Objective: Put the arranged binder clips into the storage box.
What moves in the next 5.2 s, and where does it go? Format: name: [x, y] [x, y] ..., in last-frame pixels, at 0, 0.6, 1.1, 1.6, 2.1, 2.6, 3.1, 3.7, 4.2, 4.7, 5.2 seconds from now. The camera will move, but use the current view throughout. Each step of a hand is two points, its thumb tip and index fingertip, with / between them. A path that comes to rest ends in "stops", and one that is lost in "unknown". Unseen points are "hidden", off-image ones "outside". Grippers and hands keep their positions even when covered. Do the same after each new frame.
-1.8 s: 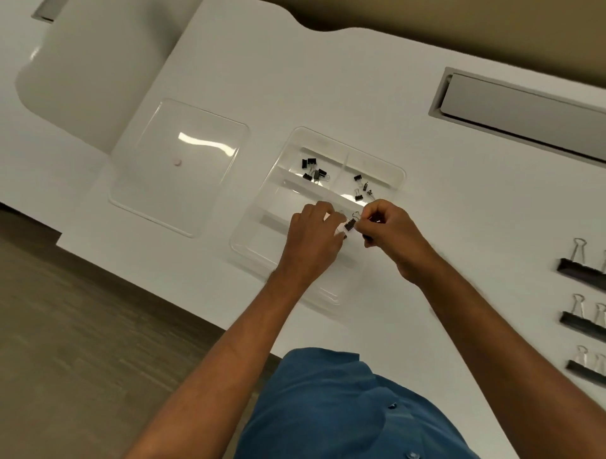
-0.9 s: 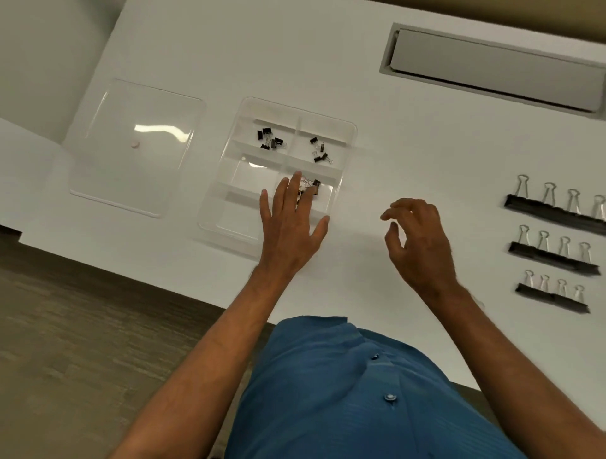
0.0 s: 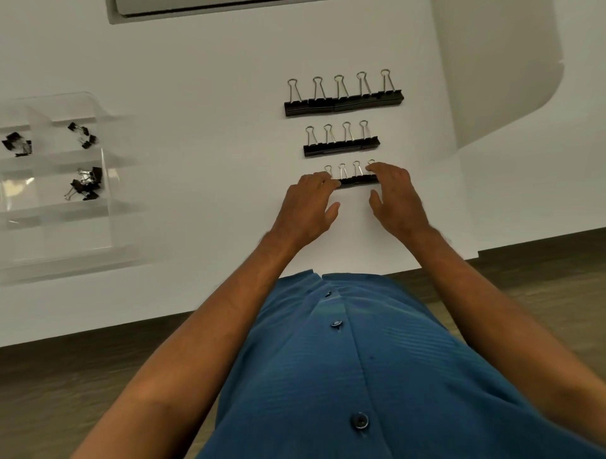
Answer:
pair of medium black binder clips: [337, 182] [337, 181] [321, 181] [350, 183] [331, 191] [152, 196] [11, 196] [23, 194] [24, 201] stops
pair of medium black binder clips: [367, 178] [376, 178] [352, 183] [362, 185] [364, 191] [235, 182] [55, 168] [33, 182] [29, 198] stops
left hand: [336, 205]/[335, 182] [315, 192]/[331, 178] [309, 190]/[318, 180] [348, 187]/[351, 178] [328, 197]/[333, 188] [142, 199]/[137, 186] outside [3, 202]/outside [19, 221]/outside [88, 195]/[65, 169] [277, 189]/[276, 167]
right hand: [376, 194]/[372, 169] [384, 180]/[379, 170] [365, 189]/[358, 179] [365, 189]/[363, 181] [363, 197]/[360, 189] [213, 190]/[208, 179] [17, 179]/[2, 167] [1, 186]/outside [6, 197]/outside [211, 183]/[200, 176] [353, 178]/[352, 159]

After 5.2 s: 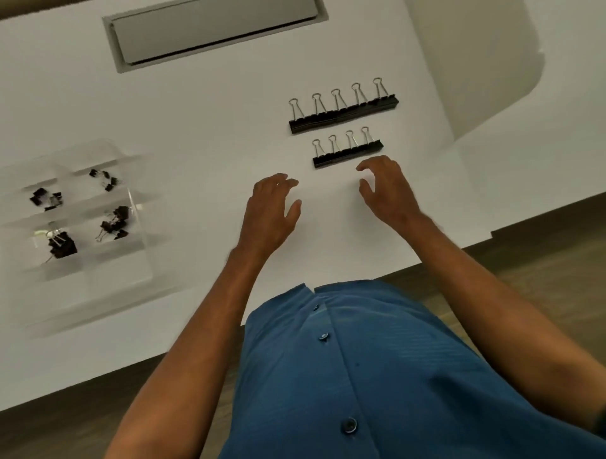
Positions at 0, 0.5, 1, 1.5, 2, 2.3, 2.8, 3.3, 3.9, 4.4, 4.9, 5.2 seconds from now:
pair of large black binder clips: [330, 158] [326, 158] [320, 155] [343, 155] [328, 162] [249, 200] [135, 257] [135, 263] [131, 262] [123, 258] [126, 277] [126, 277]
pair of large black binder clips: [365, 149] [373, 156] [344, 155] [355, 157] [353, 164] [289, 183] [171, 233] [134, 256] [144, 263] [138, 269] [134, 264] [134, 264]
left hand: [299, 201]/[294, 181] [327, 169]/[326, 151] [323, 158]/[326, 149] [341, 157]/[346, 152] [322, 169]/[327, 160] [248, 212]/[249, 197] [127, 274]/[120, 257] [116, 276]/[113, 260] [111, 276]/[107, 265] [101, 278]/[101, 266] [158, 220]/[159, 207] [241, 175]/[243, 163]
right hand: [366, 181]/[363, 164] [386, 162]/[376, 151] [364, 152]/[356, 148] [374, 160]/[365, 156] [363, 171]/[351, 163] [292, 192]/[282, 185] [163, 247]/[146, 236] [127, 268]/[110, 261] [143, 270]/[118, 265] [136, 270]/[112, 266] [229, 202]/[217, 198] [331, 167]/[322, 159]

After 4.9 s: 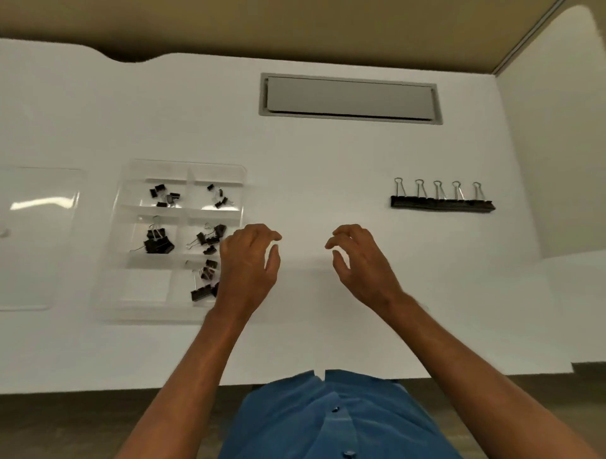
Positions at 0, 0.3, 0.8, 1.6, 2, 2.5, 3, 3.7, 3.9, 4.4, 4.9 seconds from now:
three extra-large black binder clips: [422, 203] [422, 203] [426, 203] [420, 203] [431, 202] [434, 208] [434, 209] [395, 221] [377, 227] [260, 254] [147, 276]
pair of extra-large black binder clips: [474, 205] [474, 205] [473, 206] [473, 200] [460, 204] [458, 204] [468, 192] [437, 208] [438, 208] [342, 223] [203, 249]
left hand: [272, 249]/[278, 238] [355, 232]/[361, 222] [416, 208]/[419, 197] [406, 201]/[415, 191] [427, 200]/[436, 192] [441, 214]/[436, 198] [431, 215]/[433, 205] [393, 230]/[398, 216] [376, 236]/[378, 220] [261, 269]/[260, 248] [150, 289]/[145, 269]
right hand: [339, 253]/[330, 246] [434, 250]/[429, 241] [493, 219]/[489, 194] [491, 206]/[484, 191] [474, 210]/[466, 197] [472, 210]/[464, 195] [473, 197]/[469, 185] [455, 216]/[441, 207] [449, 219]/[437, 207] [343, 235]/[334, 218] [204, 265]/[181, 244]

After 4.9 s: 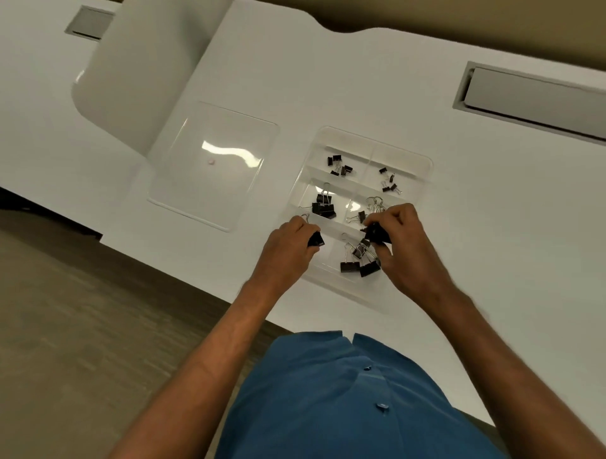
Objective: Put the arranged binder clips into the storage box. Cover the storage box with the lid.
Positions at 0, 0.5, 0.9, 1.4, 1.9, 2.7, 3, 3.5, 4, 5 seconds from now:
clear plastic lid: [214, 166] [214, 166] [214, 166] [214, 166] [214, 166] [222, 155] [217, 159] [222, 166] [220, 167] [324, 67]
three extra-large black binder clips: [315, 238] [304, 239] [293, 239] [293, 239] [293, 239] [293, 239] [293, 239] [293, 239] [294, 241] [308, 245]
pair of extra-large black binder clips: [377, 232] [316, 242] [302, 242] [302, 225] [302, 225] [302, 225] [302, 225] [302, 225] [312, 227] [316, 229]
left hand: [314, 249]/[315, 231] [308, 243]/[304, 228] [279, 250]/[275, 228] [263, 240]/[259, 220] [180, 191]/[167, 182] [160, 186]/[168, 176] [161, 197]/[169, 190] [166, 207]/[173, 201] [167, 209]/[175, 202] [234, 126]/[242, 119]
right hand: [376, 247]/[366, 222] [317, 253]/[307, 234] [313, 252]/[295, 234] [294, 226]/[283, 210] [250, 159]/[250, 155] [279, 159]/[268, 150] [309, 243]/[302, 223] [305, 243]/[309, 216] [313, 249]/[298, 236] [366, 123]/[372, 105]

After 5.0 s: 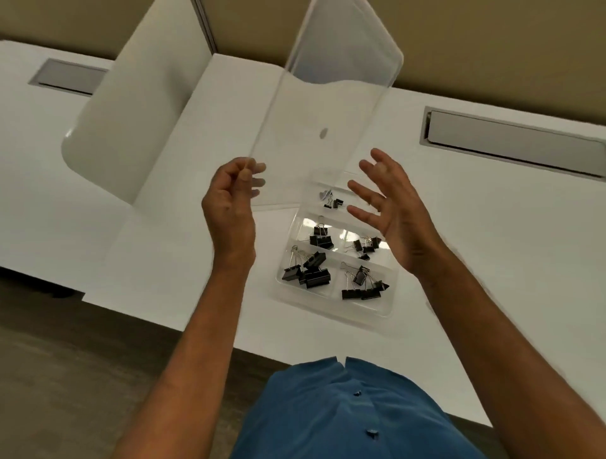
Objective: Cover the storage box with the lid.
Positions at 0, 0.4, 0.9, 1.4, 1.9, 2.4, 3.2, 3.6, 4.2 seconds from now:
clear plastic lid: [321, 118] [402, 170] [363, 249] [348, 235] [349, 237] [350, 235] stops
left hand: [254, 175]/[261, 168] [356, 246]/[360, 225] [316, 215]/[305, 198] [298, 215]/[293, 207] [300, 215]/[299, 204] [301, 213]/[295, 198] [357, 189]/[344, 163] [355, 194]/[343, 168] [332, 266]/[327, 230]
right hand: [380, 168]/[375, 151] [433, 173]/[435, 157] [427, 229]/[423, 236] [415, 219]/[415, 219] [404, 222]/[418, 209] [368, 199]/[387, 177] [360, 222]/[381, 196] [351, 283]/[367, 248] [351, 283]/[370, 248]

